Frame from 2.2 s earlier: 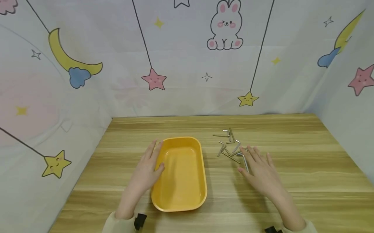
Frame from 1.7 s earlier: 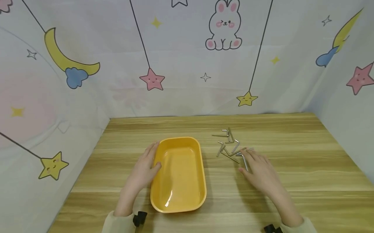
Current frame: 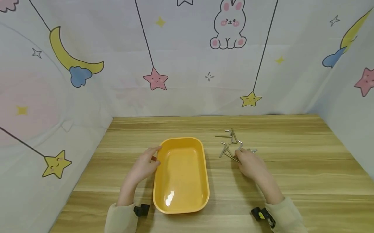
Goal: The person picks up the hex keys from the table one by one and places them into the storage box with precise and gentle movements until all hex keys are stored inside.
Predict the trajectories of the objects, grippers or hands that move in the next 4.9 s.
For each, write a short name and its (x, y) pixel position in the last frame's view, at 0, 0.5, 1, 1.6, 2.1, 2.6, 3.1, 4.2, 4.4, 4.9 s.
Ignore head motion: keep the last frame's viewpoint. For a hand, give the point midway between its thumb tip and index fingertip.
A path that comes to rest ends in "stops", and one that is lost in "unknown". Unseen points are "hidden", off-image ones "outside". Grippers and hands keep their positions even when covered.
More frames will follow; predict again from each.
long bronze hex key: (232, 158) (232, 159) (232, 160) (233, 161) (230, 158) (214, 157) (200, 161) (184, 178) (182, 181) (185, 187)
right hand: (233, 160) (234, 161) (237, 165) (237, 165) (235, 161) (221, 160) (208, 163) (192, 175) (190, 176) (186, 181)

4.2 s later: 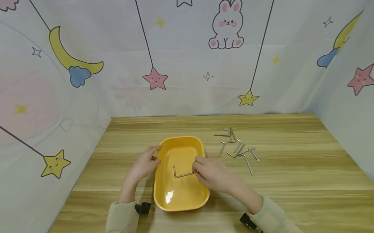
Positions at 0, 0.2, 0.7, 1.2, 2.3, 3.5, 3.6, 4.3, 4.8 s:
long bronze hex key: (184, 175) (183, 178) (186, 185) (183, 186) (186, 187) stops
right hand: (192, 172) (191, 173) (186, 178) (183, 180) (188, 177) (207, 170) (209, 170) (221, 167) (229, 165)

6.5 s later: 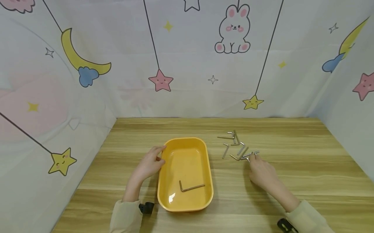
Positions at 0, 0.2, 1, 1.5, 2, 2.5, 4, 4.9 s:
long silver hex key: (249, 162) (249, 162) (250, 164) (248, 166) (245, 166) (241, 166) (236, 169) (227, 170)
right hand: (249, 166) (249, 166) (252, 171) (251, 171) (246, 171) (241, 169) (231, 166) (222, 167)

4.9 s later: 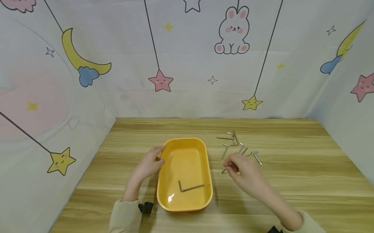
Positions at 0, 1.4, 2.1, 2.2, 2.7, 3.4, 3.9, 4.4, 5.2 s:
long silver hex key: (226, 170) (203, 191) (199, 198) (199, 198) (199, 197) (195, 178) stops
right hand: (222, 167) (199, 187) (195, 194) (194, 194) (194, 191) (196, 182) (201, 176) (206, 172) (216, 171)

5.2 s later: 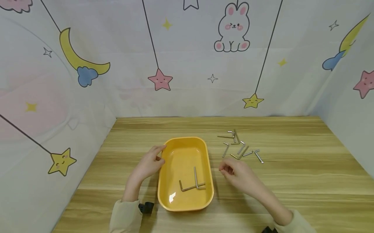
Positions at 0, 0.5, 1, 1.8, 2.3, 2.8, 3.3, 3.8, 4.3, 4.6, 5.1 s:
right hand: (217, 170) (222, 169) (229, 169) (239, 166) (245, 163) (249, 158) stops

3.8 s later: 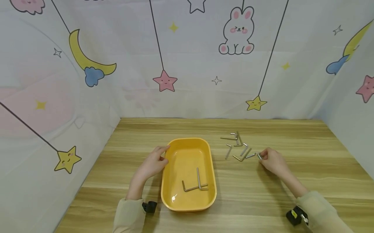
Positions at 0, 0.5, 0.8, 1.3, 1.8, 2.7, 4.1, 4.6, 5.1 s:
short silver hex key: (260, 157) (260, 156) (260, 156) (259, 158) (255, 158) (241, 157) (226, 155) (222, 154) (215, 153)
right hand: (256, 158) (257, 158) (257, 158) (255, 160) (251, 159) (239, 159) (223, 157) (219, 156) (213, 156)

